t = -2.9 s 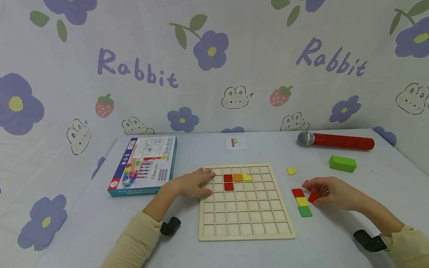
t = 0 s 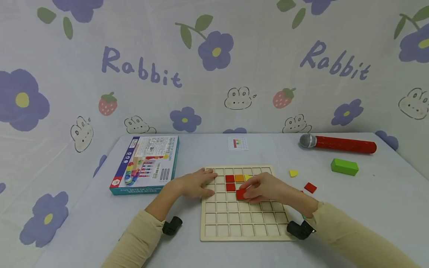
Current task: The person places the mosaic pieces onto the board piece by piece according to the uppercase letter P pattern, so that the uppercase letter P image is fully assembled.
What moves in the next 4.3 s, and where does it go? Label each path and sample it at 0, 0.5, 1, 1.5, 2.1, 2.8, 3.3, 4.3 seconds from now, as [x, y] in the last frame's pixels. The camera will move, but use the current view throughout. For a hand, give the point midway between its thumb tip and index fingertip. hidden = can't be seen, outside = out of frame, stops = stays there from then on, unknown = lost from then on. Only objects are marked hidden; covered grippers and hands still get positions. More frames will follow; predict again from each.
red square tile: [241, 194] [235, 196] [232, 195] stops
right hand: [243, 186] [237, 187] [235, 188] [236, 185] [256, 179] [286, 163] [294, 166] [303, 184]

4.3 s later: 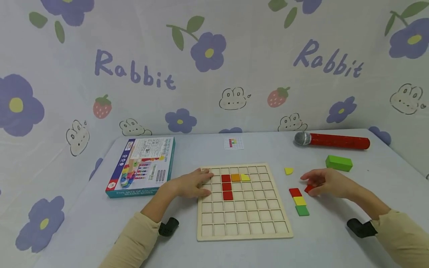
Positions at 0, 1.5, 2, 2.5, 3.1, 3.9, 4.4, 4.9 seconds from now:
red square tile: [310, 188] [274, 188] [256, 197] [241, 202] [232, 205] stops
right hand: [299, 181] [271, 182] [255, 189] [241, 194] [232, 196] [231, 196] [236, 192] [259, 175]

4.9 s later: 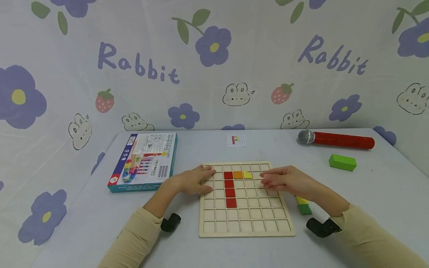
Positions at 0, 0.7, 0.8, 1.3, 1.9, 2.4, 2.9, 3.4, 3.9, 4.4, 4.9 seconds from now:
red square tile: [299, 191] [299, 191] [299, 191] [299, 191] [303, 190] [307, 189] [313, 180] [300, 179] [278, 187] [259, 196] [244, 207]
right hand: [262, 172] [281, 169] [282, 169] [291, 169] [295, 180] [296, 182] [304, 176] [295, 174] [275, 181] [259, 189] [246, 198]

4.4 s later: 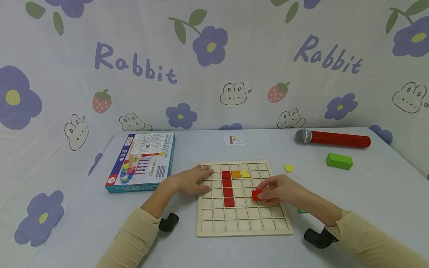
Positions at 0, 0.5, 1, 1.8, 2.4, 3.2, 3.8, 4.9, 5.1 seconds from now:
red square tile: [257, 195] [242, 206] [235, 211] [231, 212] stops
right hand: [256, 187] [243, 197] [237, 200] [235, 201] [250, 192] [288, 182] [298, 186] [292, 201] [292, 201]

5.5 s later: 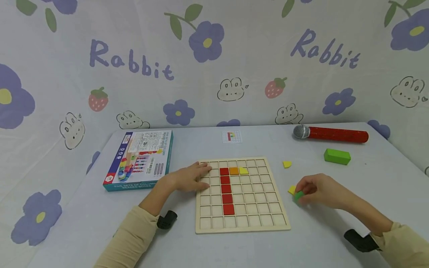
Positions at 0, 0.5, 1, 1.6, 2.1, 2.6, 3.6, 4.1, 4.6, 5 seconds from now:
green square tile: [298, 196] [287, 194] [273, 189] [256, 187] [246, 185] [241, 186] [237, 188] stops
right hand: [293, 192] [283, 188] [270, 182] [255, 179] [246, 177] [243, 177] [242, 178] [247, 175] [270, 160] [282, 154]

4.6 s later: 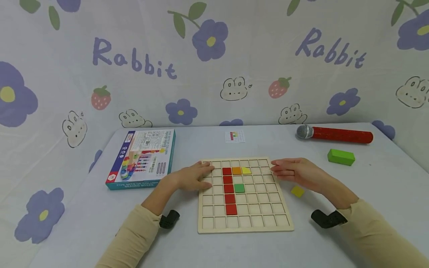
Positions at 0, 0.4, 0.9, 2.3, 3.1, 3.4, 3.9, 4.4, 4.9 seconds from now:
yellow quarter-circle tile: [290, 164] [290, 164] [290, 164] [285, 168] [278, 167] [273, 170] [264, 178] [254, 185] [251, 187]
right hand: [273, 161] [285, 154] [293, 150] [281, 162] [277, 163] [271, 165] [263, 170] [253, 176] [251, 178]

